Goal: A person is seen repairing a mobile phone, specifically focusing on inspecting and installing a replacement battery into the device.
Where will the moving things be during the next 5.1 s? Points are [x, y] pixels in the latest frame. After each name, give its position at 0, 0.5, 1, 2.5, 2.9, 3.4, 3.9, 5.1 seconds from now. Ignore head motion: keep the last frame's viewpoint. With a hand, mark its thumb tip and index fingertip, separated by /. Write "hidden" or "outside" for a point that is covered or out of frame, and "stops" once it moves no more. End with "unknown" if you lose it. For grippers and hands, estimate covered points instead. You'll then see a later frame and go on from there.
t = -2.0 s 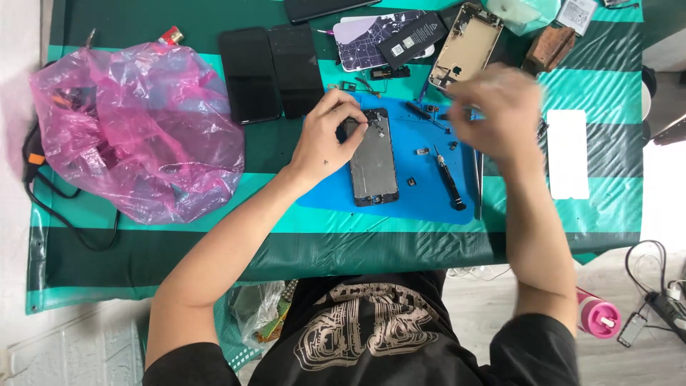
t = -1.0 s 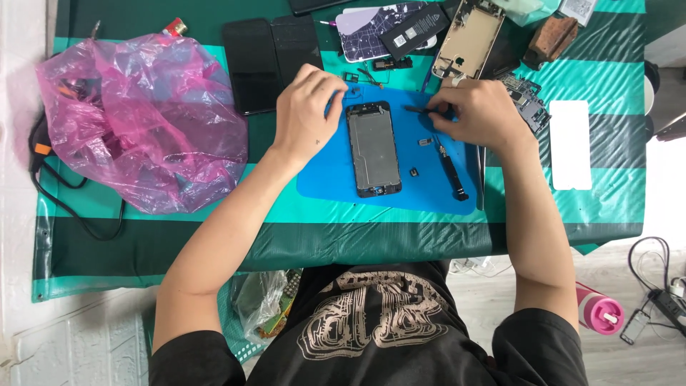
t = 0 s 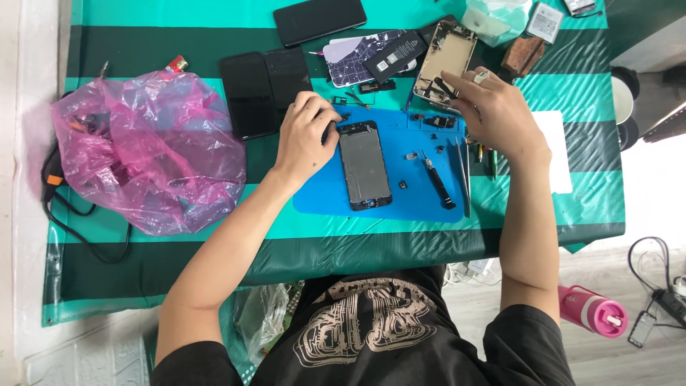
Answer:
thin black pry tool: [438, 122] [438, 122] [438, 122] [434, 167] [438, 177] [423, 143] [409, 108] [393, 125]
left hand: [334, 122]/[336, 120] [336, 116]/[339, 114] [337, 55]/[346, 55] [338, 107]/[347, 111] [331, 113]/[341, 120] [353, 121]/[351, 112] [377, 125]/[369, 90] [355, 85]/[353, 108]
right hand: [458, 102]/[446, 75] [470, 94]/[458, 60] [456, 80]/[429, 71] [463, 91]/[449, 93] [455, 110]/[444, 95] [439, 88]/[444, 73] [395, 87]/[403, 55] [381, 100]/[388, 68]

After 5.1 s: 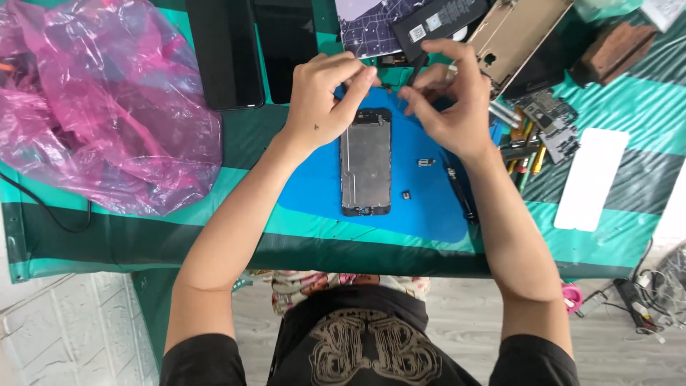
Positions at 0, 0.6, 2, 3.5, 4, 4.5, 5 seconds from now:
thin black pry tool: [415, 74] [409, 74] [432, 102] [413, 89] stops
left hand: [372, 72]/[364, 95] [370, 86]/[373, 90] [362, 118]/[367, 109] [365, 101]/[368, 103] [372, 113]/[370, 105] stops
right hand: [404, 88]/[424, 53] [396, 89]/[420, 52] [410, 98]/[395, 113] [397, 94]/[415, 36] [394, 99]/[412, 38] [394, 100]/[409, 45] [393, 103]/[402, 52]

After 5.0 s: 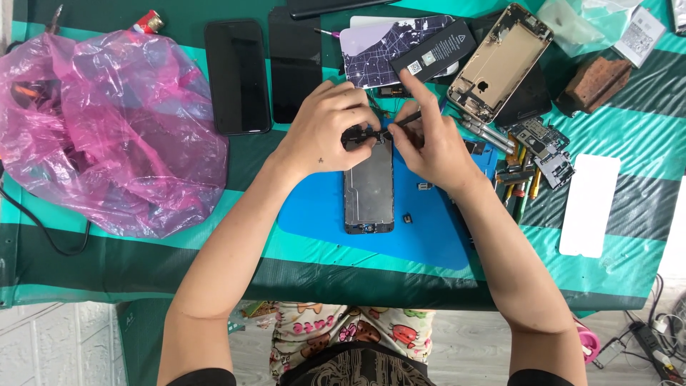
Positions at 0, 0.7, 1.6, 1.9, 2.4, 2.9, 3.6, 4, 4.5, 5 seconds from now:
thin black pry tool: [409, 118] [412, 136] [418, 137] [418, 140] [493, 90] [486, 87] [478, 95] [490, 85] [482, 91] [461, 100]
left hand: [375, 137]/[373, 131] [363, 135]/[368, 131] [359, 122]/[372, 126] [358, 119]/[371, 125] [361, 119]/[372, 124] [364, 118]/[368, 120] [375, 117]/[374, 122] [410, 234]/[405, 210] [403, 142]/[400, 146] [374, 124]/[382, 116]
right hand: [395, 129]/[402, 81] [399, 128]/[386, 102] [399, 124]/[400, 92] [397, 125]/[386, 102] [484, 97]/[504, 60] [472, 87]/[487, 65] [475, 90]/[467, 81] [486, 85]/[479, 74] [477, 88]/[469, 79] [455, 98]/[443, 91]

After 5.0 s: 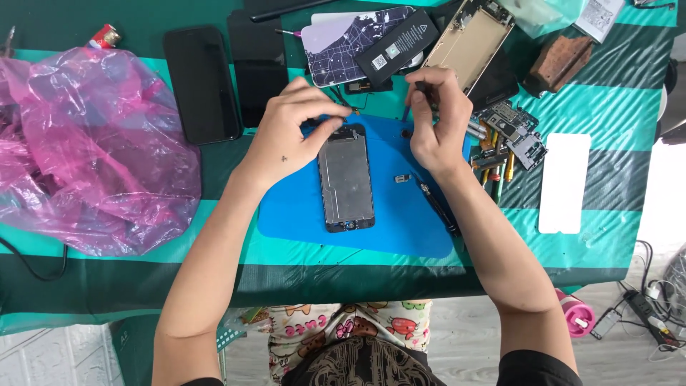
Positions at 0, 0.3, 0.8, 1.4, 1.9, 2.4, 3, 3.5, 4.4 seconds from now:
left hand: [345, 121]/[351, 113] [343, 136]/[350, 121] [343, 138]/[349, 120] [344, 133]/[344, 130] [344, 132]/[347, 128] [346, 136]/[346, 128] [343, 124]/[341, 125] [345, 133]/[343, 126] [339, 135]/[349, 128]

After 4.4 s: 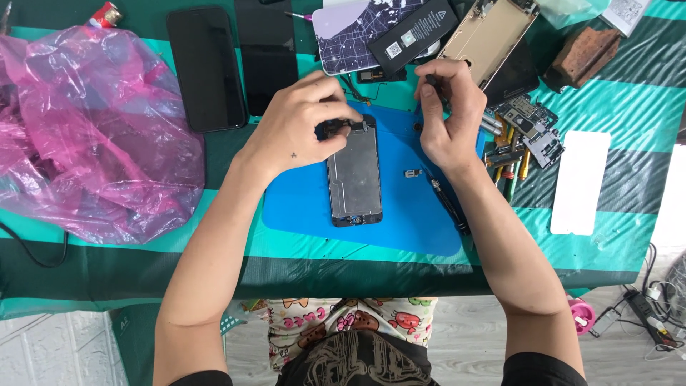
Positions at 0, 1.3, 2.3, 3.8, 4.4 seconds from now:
thin black pry tool: [434, 83] [433, 83] [431, 85] [385, 143] [387, 145]
left hand: [348, 127]/[358, 120] [354, 125]/[354, 120] [352, 127]/[354, 118] [329, 108]/[342, 113] [331, 108]/[342, 114]
right hand: [430, 83]/[418, 76] [428, 83]/[419, 77] [425, 84]/[415, 79] [359, 132]/[353, 118] [368, 134]/[351, 122]

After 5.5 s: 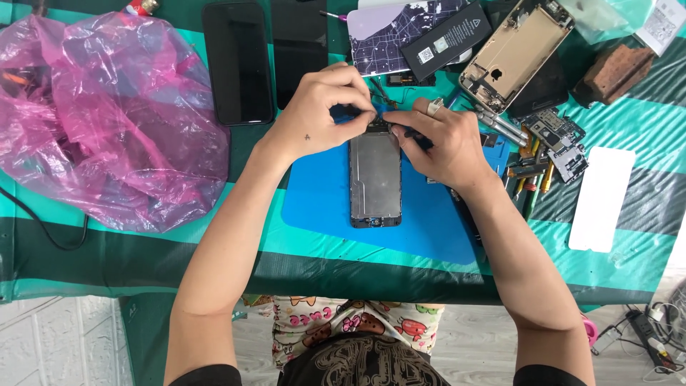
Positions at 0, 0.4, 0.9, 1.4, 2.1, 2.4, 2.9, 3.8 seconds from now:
left hand: [375, 112]/[371, 117] [371, 120]/[373, 118] [377, 124]/[376, 121] [376, 123]/[372, 121] [375, 125]/[369, 117] [378, 125]/[371, 122] [378, 127]/[372, 127] [374, 135]/[372, 120]

